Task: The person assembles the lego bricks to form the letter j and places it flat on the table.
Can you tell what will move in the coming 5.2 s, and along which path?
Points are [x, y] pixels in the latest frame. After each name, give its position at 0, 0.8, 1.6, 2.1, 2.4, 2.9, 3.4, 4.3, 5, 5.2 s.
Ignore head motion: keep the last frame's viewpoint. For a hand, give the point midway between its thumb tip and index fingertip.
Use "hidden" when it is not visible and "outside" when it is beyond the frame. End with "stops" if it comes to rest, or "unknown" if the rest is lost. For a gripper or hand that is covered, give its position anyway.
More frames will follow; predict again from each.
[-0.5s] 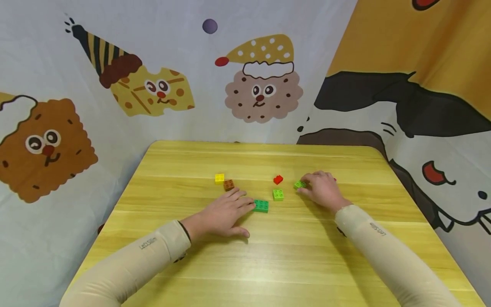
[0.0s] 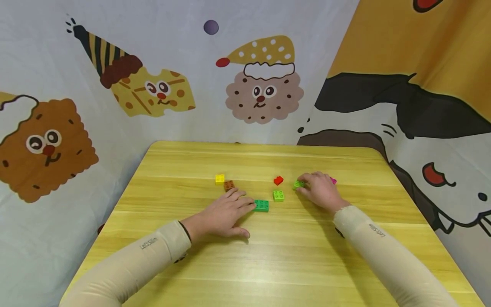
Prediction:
lime green square brick: [298, 184] [270, 200] [269, 203] stops
left hand: [254, 221] [254, 221] [255, 221] [255, 221] [255, 221] [249, 210] [239, 202] [238, 203] stops
right hand: [300, 186] [271, 203] [269, 207] stops

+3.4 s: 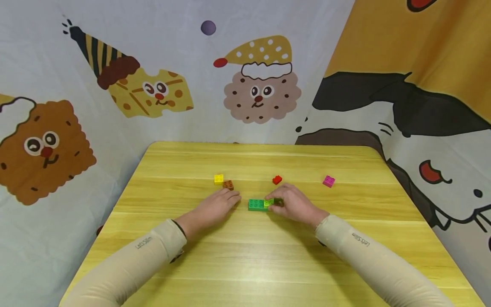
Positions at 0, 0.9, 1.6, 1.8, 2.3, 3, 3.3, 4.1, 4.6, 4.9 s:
brown square brick: hidden [231, 201] [232, 202] [231, 202] [232, 202] [245, 201] stops
left hand: [238, 202] [237, 203] [236, 208] [236, 206] [236, 204] [251, 204] [255, 204] stops
right hand: [268, 206] [268, 206] [268, 206] [268, 207] [268, 207] [268, 206] [268, 206] [268, 204] [271, 203] [278, 196]

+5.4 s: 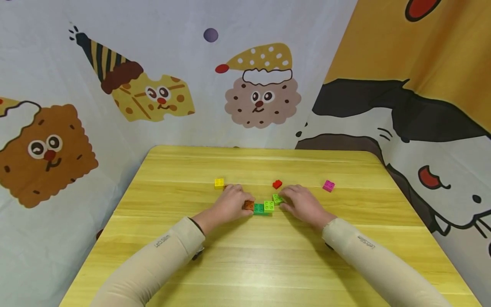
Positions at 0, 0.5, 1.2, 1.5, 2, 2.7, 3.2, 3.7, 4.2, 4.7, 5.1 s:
right hand: [281, 201] [282, 202] [282, 195] [279, 193] [273, 204] [272, 205] [271, 206] [271, 207] [271, 208] [271, 207] [268, 205]

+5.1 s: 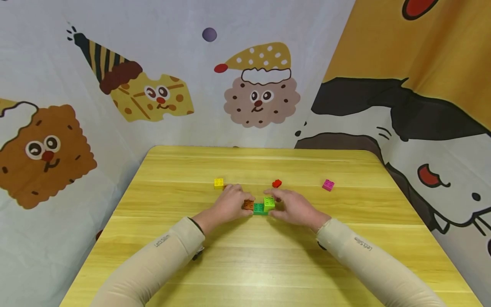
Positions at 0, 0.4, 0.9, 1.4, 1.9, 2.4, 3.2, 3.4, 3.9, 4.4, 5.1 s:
magenta square brick: [328, 185] [328, 185] [328, 185] [328, 184] [327, 184] [327, 184] [316, 184] [312, 185] [299, 187] [280, 190] [270, 198]
right hand: [268, 204] [269, 206] [281, 202] [309, 185] [330, 183] [329, 186] [318, 186] [314, 186] [300, 189] [281, 193] [272, 202]

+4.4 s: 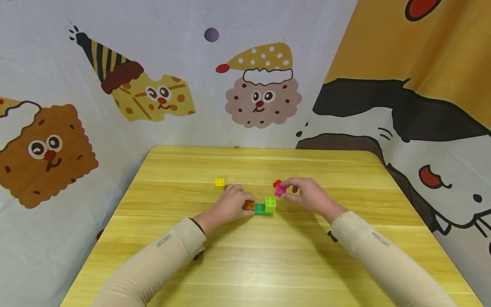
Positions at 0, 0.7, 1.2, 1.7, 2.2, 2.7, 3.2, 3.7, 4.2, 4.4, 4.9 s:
magenta square brick: [281, 190] [271, 199] stops
right hand: [282, 193] [273, 202] [271, 202] [271, 204] [272, 204] [274, 203] [272, 204] [272, 202] [272, 205] stops

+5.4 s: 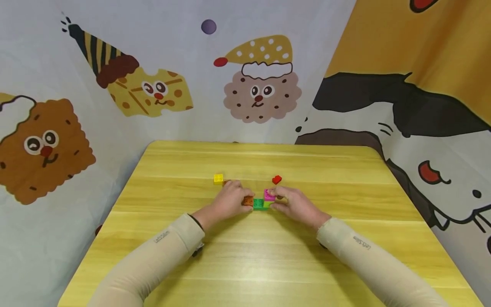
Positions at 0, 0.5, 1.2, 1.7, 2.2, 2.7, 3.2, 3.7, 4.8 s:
yellow square brick: [219, 178] [219, 178] [219, 178] [219, 178] [219, 178] [218, 175] [250, 179] [264, 189] [265, 191]
left hand: [255, 204] [255, 205] [223, 177] [222, 181] [222, 180] [221, 177] [253, 181] [267, 192] [270, 193]

